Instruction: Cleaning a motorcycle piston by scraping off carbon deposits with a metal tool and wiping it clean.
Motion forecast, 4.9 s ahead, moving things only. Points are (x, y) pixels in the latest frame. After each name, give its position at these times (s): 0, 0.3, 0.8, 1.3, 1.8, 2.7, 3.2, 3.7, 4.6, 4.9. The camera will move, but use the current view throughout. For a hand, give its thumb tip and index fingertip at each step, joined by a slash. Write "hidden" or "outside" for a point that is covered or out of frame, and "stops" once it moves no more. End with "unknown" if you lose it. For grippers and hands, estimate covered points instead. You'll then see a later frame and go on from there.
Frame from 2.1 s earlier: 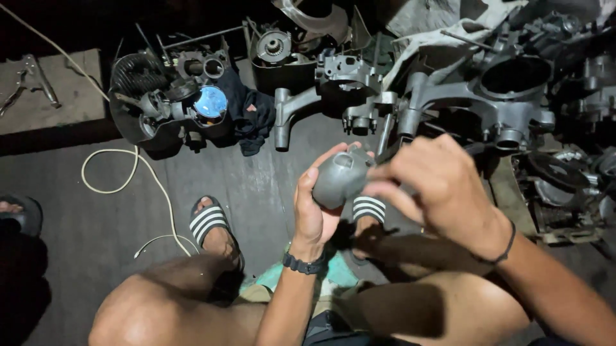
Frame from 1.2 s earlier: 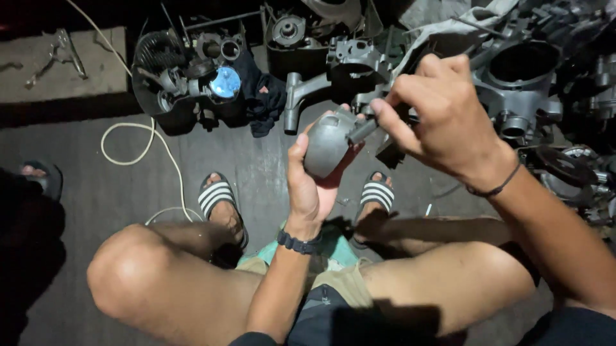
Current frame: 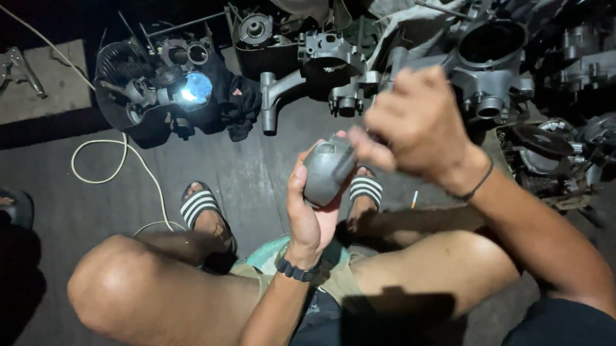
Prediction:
left hand: (301, 169)/(324, 142) (301, 169)/(322, 144) (307, 172)/(327, 145) (282, 165)/(308, 137) (281, 160)/(301, 130) (294, 167)/(316, 141) (298, 168)/(319, 146) (296, 164)/(324, 143) stops
right hand: (351, 127)/(384, 132) (366, 112)/(390, 124) (360, 111)/(384, 125) (364, 150)/(351, 140) (376, 176)/(356, 156) (361, 161)/(369, 155) (355, 176)/(360, 157) (351, 180)/(370, 167) (363, 149)/(392, 137) (352, 168)/(381, 149)

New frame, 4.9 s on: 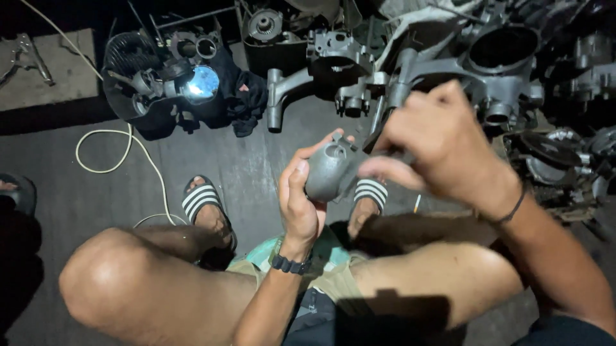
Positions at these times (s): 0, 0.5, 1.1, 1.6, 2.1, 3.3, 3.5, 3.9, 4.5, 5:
left hand: (305, 164)/(331, 144) (340, 193)/(336, 146) (367, 190)/(342, 151) (370, 191)/(353, 156) (369, 198)/(360, 160) (363, 194)/(354, 158) (362, 193)/(352, 155) (364, 191)/(353, 156) (356, 188)/(338, 150) (361, 191)/(334, 151)
right hand: (359, 169)/(388, 151) (375, 147)/(397, 138) (358, 176)/(388, 161) (351, 179)/(384, 161) (349, 185)/(381, 169) (372, 139)/(407, 127) (354, 160)/(391, 146) (349, 177)/(386, 164) (350, 177)/(386, 161) (346, 183)/(382, 168)

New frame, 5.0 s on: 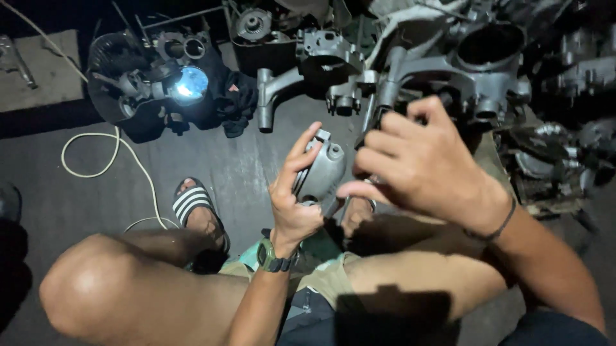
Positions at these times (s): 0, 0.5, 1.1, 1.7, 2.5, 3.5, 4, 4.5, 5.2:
left hand: (352, 190)/(323, 151) (351, 199)/(331, 154) (305, 181)/(323, 142) (302, 177)/(324, 151) (303, 178)/(321, 149) (302, 185)/(312, 161) (303, 180)/(318, 150) (292, 179)/(306, 144) (298, 191)/(308, 162)
right hand: (336, 183)/(372, 167) (346, 170)/(377, 153) (347, 170)/(371, 152) (356, 153)/(384, 139) (361, 150)/(386, 138) (356, 158)/(381, 148) (354, 164)/(381, 149) (345, 168)/(359, 158) (347, 188)/(367, 184)

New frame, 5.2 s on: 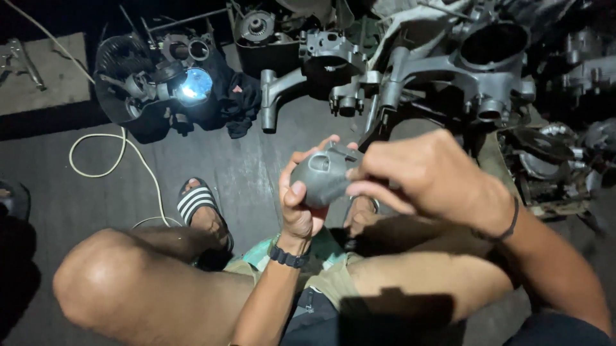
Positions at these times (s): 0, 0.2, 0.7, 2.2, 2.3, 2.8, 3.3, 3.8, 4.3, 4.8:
left hand: (304, 186)/(315, 158) (298, 191)/(312, 166) (310, 197)/(306, 166) (313, 192)/(307, 165) (310, 191)/(304, 161) (313, 190)/(309, 163) (315, 191)/(311, 163) (321, 202)/(319, 169) (313, 200)/(312, 169) (311, 196)/(311, 168)
right hand: (354, 184)/(373, 181) (362, 181)/(373, 173) (370, 159)/(377, 154) (352, 157)/(371, 147) (363, 157)/(375, 149) (366, 156)/(376, 149) (371, 158)/(382, 151) (368, 167)/(380, 168) (364, 172)/(381, 172) (362, 180)/(380, 171)

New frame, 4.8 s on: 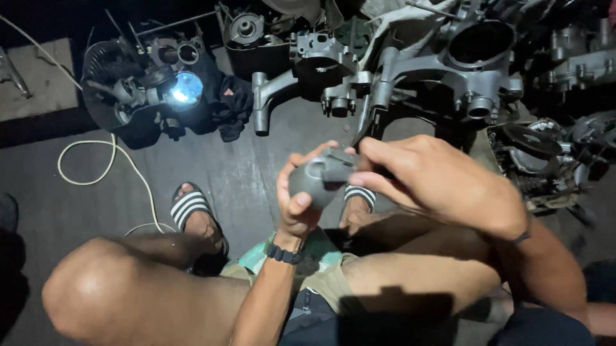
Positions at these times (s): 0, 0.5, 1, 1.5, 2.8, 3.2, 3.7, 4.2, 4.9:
left hand: (309, 198)/(309, 170) (296, 193)/(292, 156) (352, 205)/(326, 137) (350, 177)/(324, 145) (344, 175)/(309, 153) (345, 175)/(310, 155) stops
right hand: (360, 182)/(378, 173) (351, 166)/(354, 138) (354, 164)/(359, 125) (371, 141)/(372, 124) (347, 172)/(356, 162) (341, 182)/(352, 176) (346, 175)/(353, 164) (344, 184)/(350, 175) (342, 195)/(346, 184)

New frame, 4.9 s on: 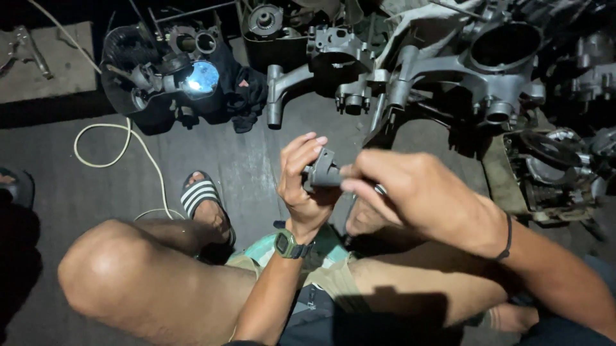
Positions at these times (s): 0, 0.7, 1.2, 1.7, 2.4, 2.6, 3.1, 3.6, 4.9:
left hand: (356, 173)/(321, 152) (356, 175)/(322, 151) (351, 166)/(319, 145) (351, 169)/(325, 139) (361, 172)/(330, 142) (366, 172)/(330, 144) stops
right hand: (353, 190)/(359, 179) (354, 186)/(358, 174) (365, 156)/(370, 146) (361, 160)/(365, 151) (363, 171)/(367, 161) (358, 177)/(369, 170) (365, 161)/(373, 155) (374, 142)/(370, 130) (365, 156)/(371, 145)

